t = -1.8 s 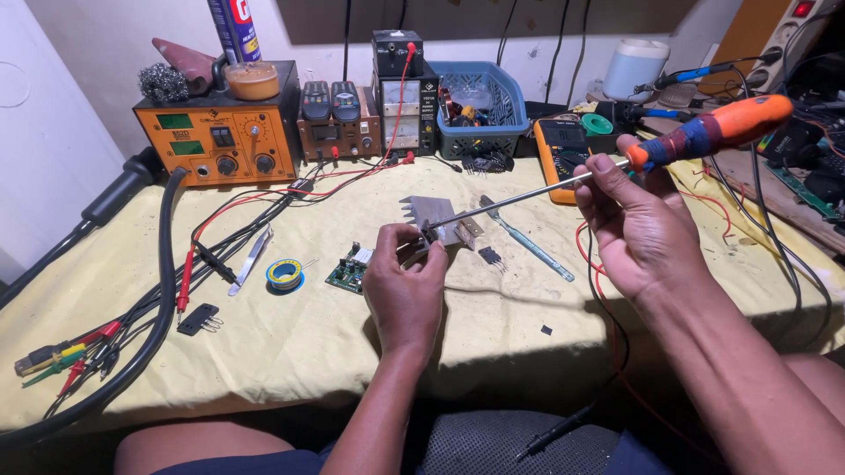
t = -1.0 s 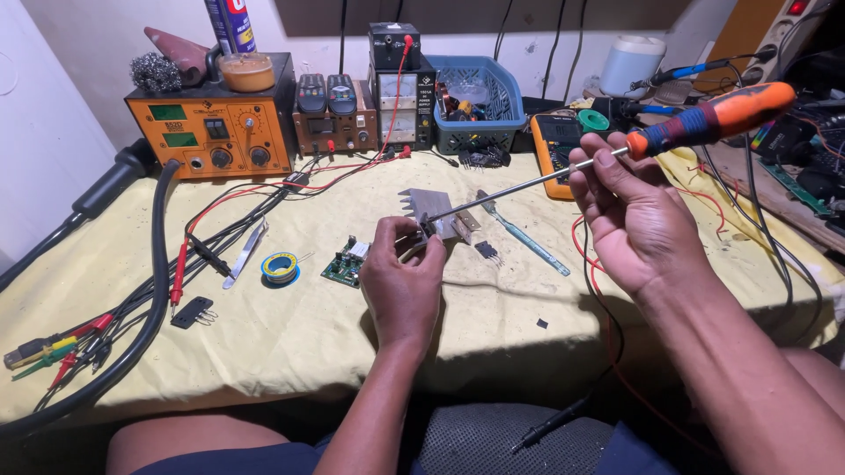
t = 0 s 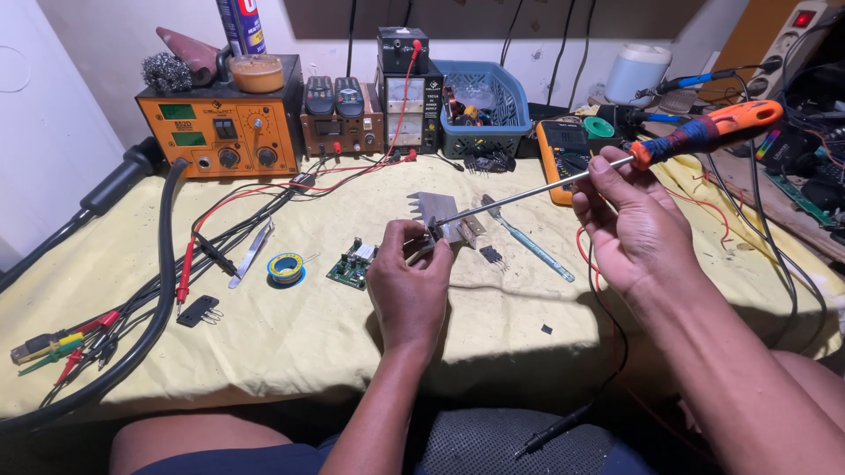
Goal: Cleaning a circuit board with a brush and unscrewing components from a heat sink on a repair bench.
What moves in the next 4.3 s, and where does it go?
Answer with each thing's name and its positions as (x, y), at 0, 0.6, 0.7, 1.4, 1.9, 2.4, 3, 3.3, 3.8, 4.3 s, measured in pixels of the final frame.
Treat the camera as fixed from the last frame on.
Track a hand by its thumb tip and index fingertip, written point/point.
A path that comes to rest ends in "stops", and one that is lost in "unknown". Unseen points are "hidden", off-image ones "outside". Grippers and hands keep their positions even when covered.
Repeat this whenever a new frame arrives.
right hand: (592, 165)/(605, 152) (591, 164)/(605, 154) (592, 167)/(610, 154) (592, 179)/(618, 155) (590, 177)/(621, 153) (592, 173)/(617, 147) (595, 167)/(614, 151) (592, 164)/(627, 149) (596, 157)/(625, 138) (595, 152)/(623, 143)

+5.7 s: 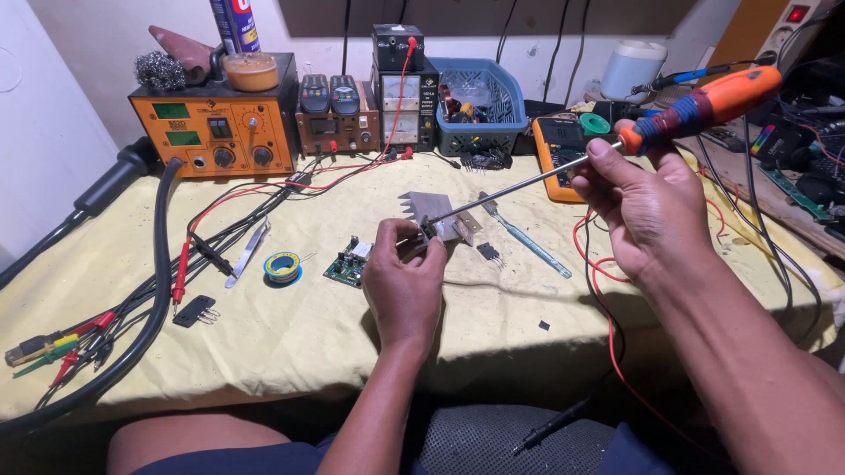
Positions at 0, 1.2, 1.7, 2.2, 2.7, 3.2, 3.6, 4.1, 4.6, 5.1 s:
long screwdriver with orange and blue handle: (619, 144) (614, 141) (613, 140) (621, 140) (616, 140) (606, 127) (604, 131) (598, 130) (591, 129) (577, 118)
left hand: (435, 238)/(424, 233) (433, 239)/(423, 234) (433, 239)/(423, 234) (432, 239)/(424, 234) (433, 238)/(422, 233) (428, 239)/(420, 233) (425, 240)/(418, 234) (421, 241)/(414, 236) (422, 240)/(411, 237) (421, 240)/(407, 238)
right hand: (594, 146)/(618, 132) (599, 145)/(622, 138) (598, 138)/(621, 133) (595, 133)/(611, 117) (590, 141)/(607, 124) (582, 137)/(600, 113) (579, 141)/(607, 127) (574, 138)/(603, 116) (570, 137)/(596, 106) (557, 125)/(578, 96)

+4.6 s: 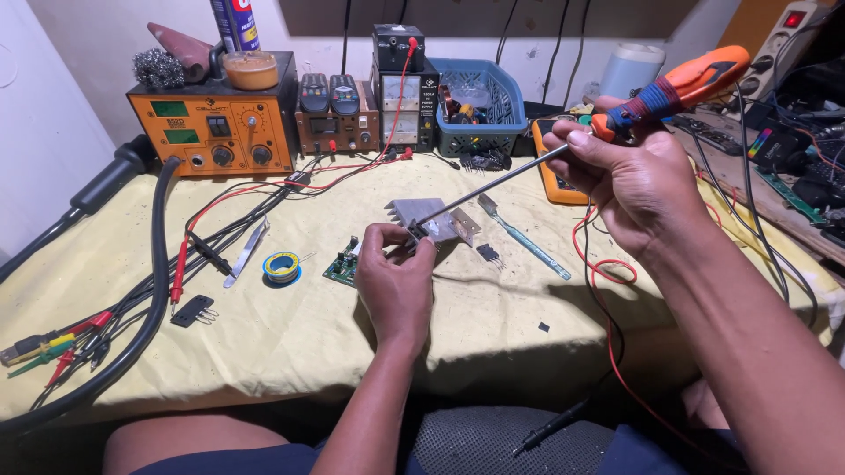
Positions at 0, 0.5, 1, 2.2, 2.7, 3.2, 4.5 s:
long screwdriver with orange and blue handle: (591, 132) (578, 120) (580, 103) (562, 213) (562, 230) stops
finned aluminium heat sink: (429, 222) (426, 221) (426, 223) (429, 230) (430, 223) (423, 203) (425, 207)
left hand: (422, 241)/(411, 238) (421, 241)/(407, 239) (420, 239)/(407, 239) (429, 247)/(408, 249) (418, 220)/(400, 229) (393, 192)/(385, 196) (381, 211)/(368, 197)
right hand: (571, 139)/(597, 108) (558, 127)/(579, 99) (565, 111)/(582, 75) (558, 220)/(548, 198) (561, 232)/(549, 215) stops

